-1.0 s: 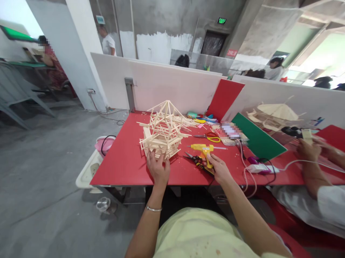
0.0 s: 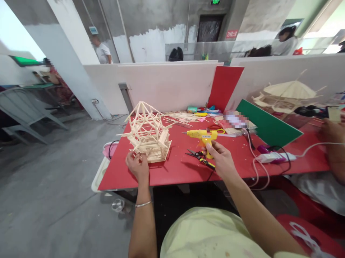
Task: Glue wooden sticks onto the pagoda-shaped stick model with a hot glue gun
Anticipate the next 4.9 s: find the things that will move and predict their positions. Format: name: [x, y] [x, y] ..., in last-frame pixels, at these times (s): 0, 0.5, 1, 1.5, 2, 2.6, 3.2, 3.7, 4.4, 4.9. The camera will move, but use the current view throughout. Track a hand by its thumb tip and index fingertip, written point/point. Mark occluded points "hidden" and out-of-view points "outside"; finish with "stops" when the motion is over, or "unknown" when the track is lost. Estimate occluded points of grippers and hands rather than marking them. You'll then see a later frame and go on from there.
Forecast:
pagoda-shaped wooden stick model: [153, 134] [146, 135] [147, 135] [147, 134] [147, 134] [147, 134] [147, 134] [153, 135] stops
yellow hot glue gun: [205, 137] [180, 131] [174, 128] [176, 127] [170, 124] [175, 128] [173, 134] [171, 137] [157, 130] [193, 129]
right hand: [207, 144]/[207, 142] [180, 138]/[181, 135] [174, 136]/[175, 132] [177, 136]/[177, 133] [172, 132]/[172, 129] [179, 136]/[178, 135] [176, 143]/[176, 141] [177, 144]/[176, 137] [164, 136]/[162, 126] [195, 139]/[197, 136]

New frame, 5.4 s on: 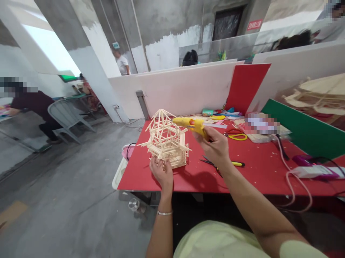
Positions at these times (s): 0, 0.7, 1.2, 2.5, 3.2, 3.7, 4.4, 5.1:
yellow hot glue gun: [192, 125] [216, 132] [209, 138] [193, 123] [193, 120] [187, 123] [193, 122] [191, 121]
left hand: [167, 161]/[163, 158] [160, 157]/[160, 155] [150, 158]/[146, 156] unknown
right hand: [195, 135]/[194, 132] [216, 142]/[216, 136] [211, 145]/[210, 143] [196, 128]/[193, 127] [197, 124]/[194, 124] [191, 126]/[189, 130] [196, 127]/[193, 129] [193, 125]/[191, 128]

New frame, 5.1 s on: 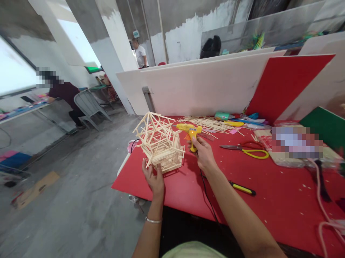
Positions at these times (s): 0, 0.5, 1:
yellow hot glue gun: [191, 130] [190, 131] [199, 144]
right hand: [192, 137]/[191, 139] [191, 140]/[190, 138] [200, 151]/[199, 150]

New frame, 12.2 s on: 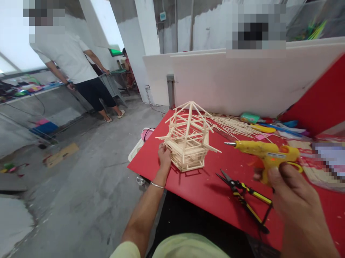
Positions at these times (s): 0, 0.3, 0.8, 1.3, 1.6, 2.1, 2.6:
pagoda-shaped wooden stick model: [188, 138] [193, 137] [198, 138] [204, 139] stops
yellow hot glue gun: hidden [277, 154] [235, 154] [266, 160] [257, 156] stops
left hand: [170, 145]/[171, 146] [176, 150]/[177, 149] unknown

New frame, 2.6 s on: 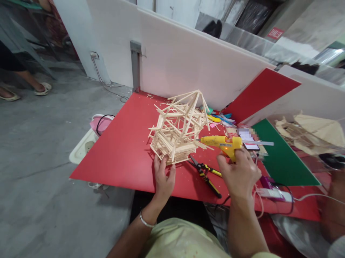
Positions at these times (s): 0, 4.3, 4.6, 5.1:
pagoda-shaped wooden stick model: [180, 130] hidden [176, 110] [181, 110]
yellow hot glue gun: [225, 143] [230, 115] [228, 115] [227, 118]
right hand: [224, 153]/[229, 152] [234, 123]/[235, 125] [234, 123]/[234, 120] [232, 126]/[232, 117]

